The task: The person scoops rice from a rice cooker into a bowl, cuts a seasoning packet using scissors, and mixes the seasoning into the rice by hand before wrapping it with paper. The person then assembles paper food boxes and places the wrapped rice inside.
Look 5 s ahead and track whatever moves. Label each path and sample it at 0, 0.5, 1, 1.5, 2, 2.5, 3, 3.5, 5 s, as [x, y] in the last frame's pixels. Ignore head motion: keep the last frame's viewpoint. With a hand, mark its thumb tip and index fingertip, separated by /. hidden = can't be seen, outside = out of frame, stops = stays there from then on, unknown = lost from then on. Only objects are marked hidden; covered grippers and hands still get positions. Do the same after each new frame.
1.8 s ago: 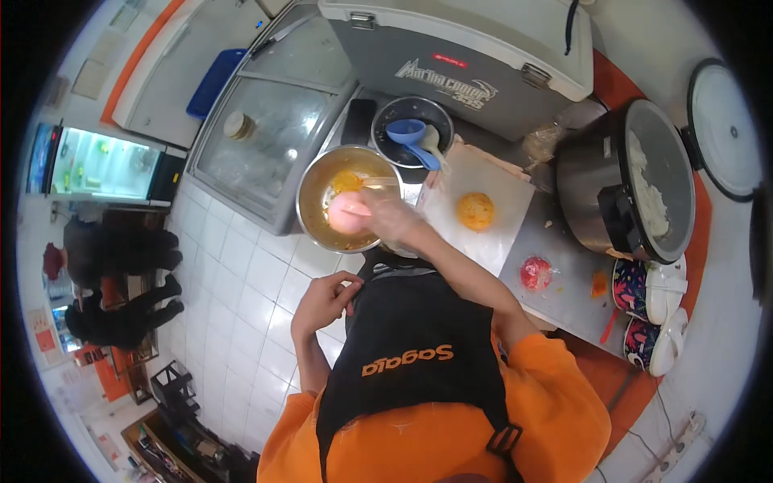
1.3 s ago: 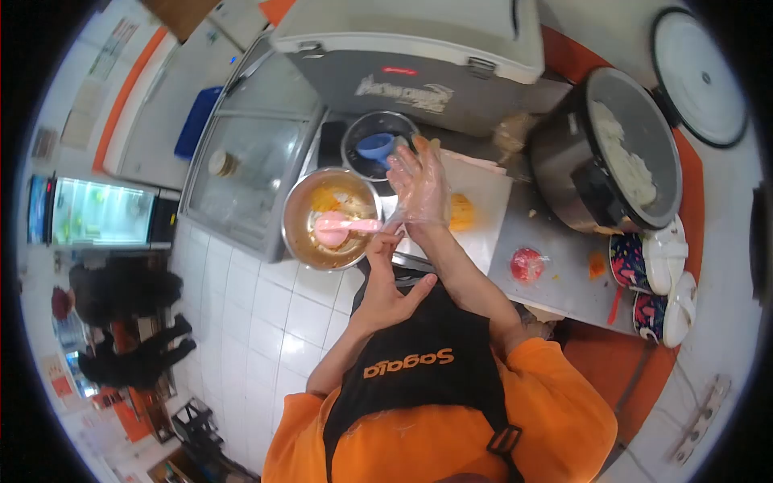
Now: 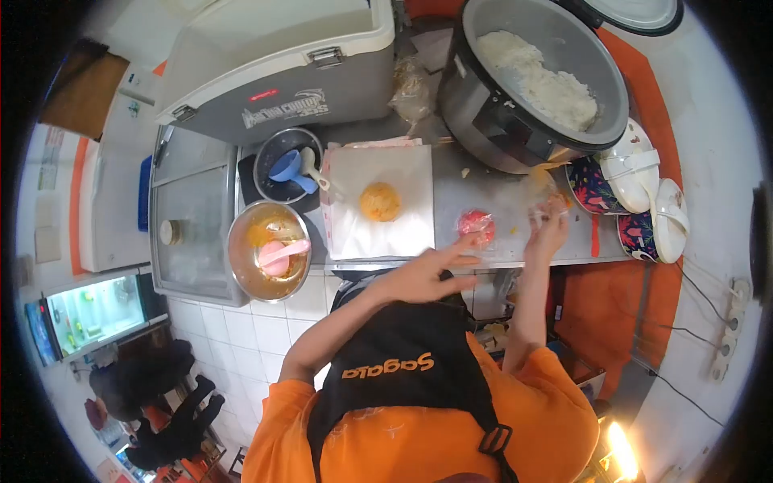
clear plastic glove: [545, 197] [525, 204] stops
seasoned rice ball: [379, 202] [379, 202] [379, 202] [379, 202] [379, 202] [379, 202] [379, 202] hidden [347, 247]
white wrapping paper: [380, 203] [380, 203] [379, 220] [381, 222] [382, 212] [381, 212] [380, 207] [375, 224] [352, 244]
left hand: [471, 286]/[476, 228] [357, 264]/[363, 243] [361, 269]/[364, 260] [357, 239]/[356, 236] [351, 233]/[339, 219] [386, 244]/[388, 223] [387, 239]/[388, 219] [366, 216]/[364, 199] [331, 234]/[354, 224]
right hand: [553, 204]/[555, 197] [437, 231]/[439, 215] [433, 250]/[429, 249] [417, 230]/[417, 225] [415, 208]/[419, 204] [431, 234]/[440, 224] [407, 175]/[419, 167] [417, 231]/[409, 228] [371, 247]/[362, 240]

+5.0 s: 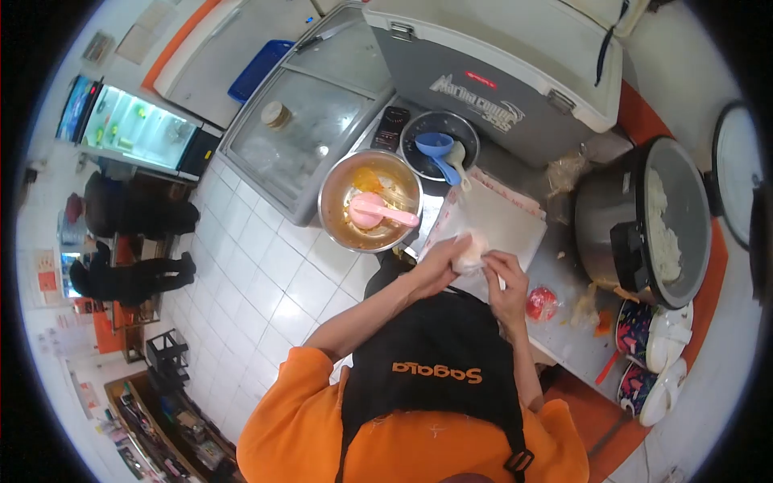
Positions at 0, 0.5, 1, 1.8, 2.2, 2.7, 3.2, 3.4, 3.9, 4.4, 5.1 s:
seasoned rice ball: [470, 254] [449, 290] [409, 269] [398, 340] [399, 341] [393, 338] [387, 327] stops
white wrapping paper: [470, 254] [451, 290] [408, 268] [397, 338] [398, 339] [392, 336] [386, 324] stops
left hand: [463, 234]/[480, 238] [464, 319]/[473, 283] [386, 296]/[415, 250] [380, 143]/[374, 97] [378, 145]/[376, 101] [375, 110]/[381, 93] [378, 115]/[385, 100] [376, 119]/[382, 109] [378, 116]/[383, 94] [379, 120]/[384, 92] [372, 115]/[383, 92]
right hand: [488, 268]/[486, 258] [475, 300]/[474, 285] [409, 260]/[418, 256] [421, 333]/[417, 333] [422, 334]/[417, 334] [415, 331]/[412, 331] [408, 317]/[406, 320] [408, 314]/[406, 318] [410, 316]/[407, 317] [410, 322]/[408, 322] [406, 317]/[404, 319]

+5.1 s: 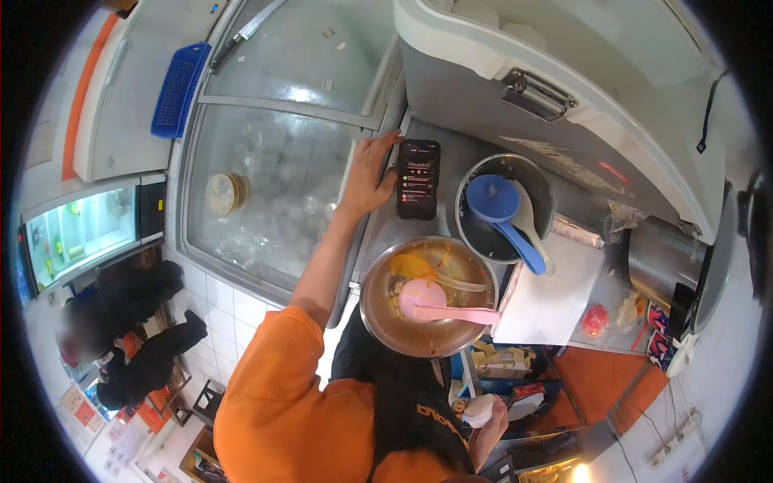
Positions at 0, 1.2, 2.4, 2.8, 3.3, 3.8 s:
seasoned rice ball: [478, 411] [474, 407] [471, 406] [470, 406] [467, 405] [461, 405]
white wrapping paper: [478, 411] [474, 407] [471, 406] [470, 406] [467, 405] [461, 405]
left hand: [389, 173]/[398, 132] [391, 165]/[399, 134] [394, 164]/[399, 134] [393, 163]/[400, 134] [393, 163]/[401, 138] [431, 156]/[433, 128]
right hand: [501, 403]/[494, 396] [494, 398]/[488, 391] [491, 396]/[484, 390] [489, 395]/[483, 390] [489, 397]/[482, 391] [483, 402]/[478, 394]

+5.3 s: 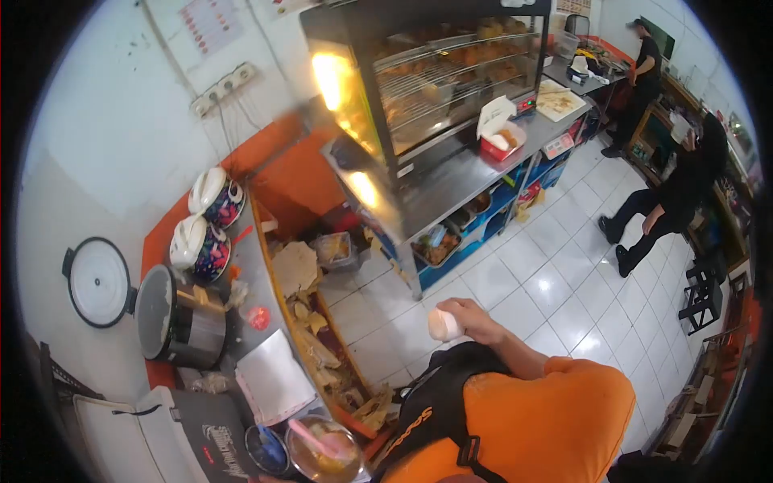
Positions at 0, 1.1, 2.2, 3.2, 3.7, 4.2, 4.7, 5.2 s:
seasoned rice ball: [443, 324] [436, 192] [438, 180] stops
white wrapping paper: [443, 324] [436, 192] [438, 180] stops
red paper food box: hidden hidden hidden outside outside [599, 131] [581, 131] [567, 129]
left hand: [257, 478]/[251, 480] [441, 193]/[424, 189] outside outside outside [601, 138]/[599, 139] [585, 139]/[581, 149] [571, 140]/[571, 148]
right hand: [441, 305]/[434, 311] [541, 195]/[533, 195] [577, 146]/[572, 149] [586, 155]/[582, 160] [607, 116]/[601, 118] [609, 116]/[602, 116] [592, 126]/[584, 122] [581, 127]/[567, 113]

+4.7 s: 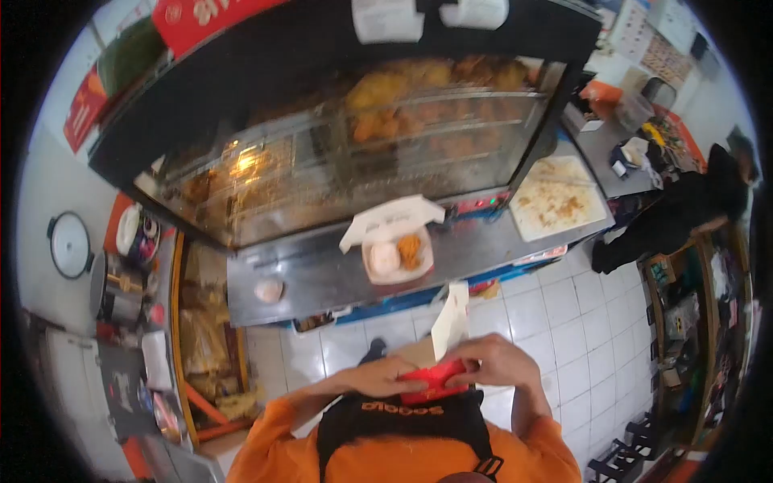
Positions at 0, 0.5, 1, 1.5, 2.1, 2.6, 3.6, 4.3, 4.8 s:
red paper food box: [435, 368] [407, 354] [332, 346] [315, 353] [256, 361] [249, 352] [350, 281] [364, 292] [402, 269]
paper order receipt: [476, 11] [476, 11] [476, 11] [480, 21] [373, 253] [468, 243] stops
open food box with chicken and rice: [396, 249] [396, 249] [396, 249] [396, 249] [396, 249] [401, 249] [483, 229] stops
left hand: [424, 387]/[420, 384] [404, 369]/[408, 370] [298, 407]/[299, 378] [291, 410]/[276, 377] [248, 412]/[230, 376] [240, 392]/[229, 368] [299, 293]/[317, 279] [342, 288]/[360, 288] [372, 299]/[384, 288]
right hand: [453, 382]/[447, 362] [424, 372]/[403, 346] [456, 208]/[451, 185] [495, 18]/[492, 24] [369, 257]/[377, 258] [440, 246]/[444, 246] [371, 349]/[348, 334] [377, 317]/[372, 303] [430, 301]/[422, 307]

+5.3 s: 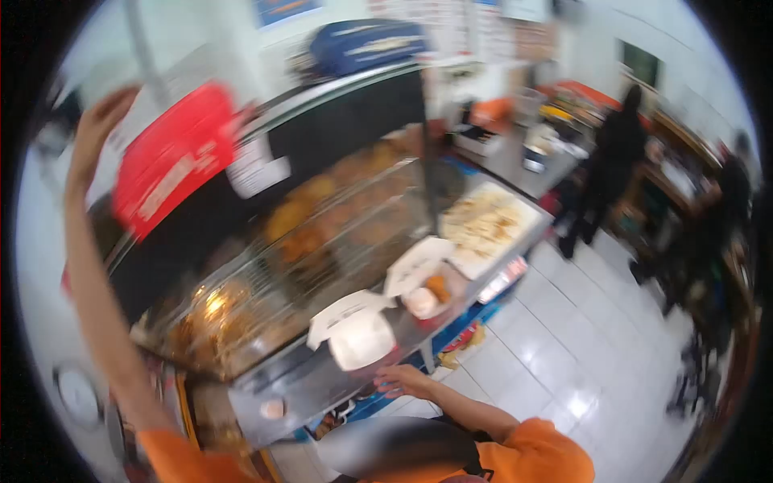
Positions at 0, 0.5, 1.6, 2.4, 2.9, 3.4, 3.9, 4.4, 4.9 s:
red paper food box: hidden hidden [458, 298] [368, 426] [368, 423] [335, 406] [274, 428] [282, 435] [287, 389]
left hand: [125, 108]/[131, 93] [169, 104]/[172, 97] [420, 397]/[419, 378] [386, 455]/[396, 452] [388, 443]/[399, 439] [344, 459]/[332, 442] [261, 456]/[262, 434] [270, 442]/[276, 427] [314, 423]/[315, 417]
right hand: [384, 370]/[378, 374] [429, 377]/[417, 376] [523, 341]/[512, 313] [385, 430]/[365, 424] [384, 424]/[369, 419] [388, 401]/[352, 371] [323, 443]/[310, 437] [322, 442]/[301, 436] [332, 411]/[331, 391]

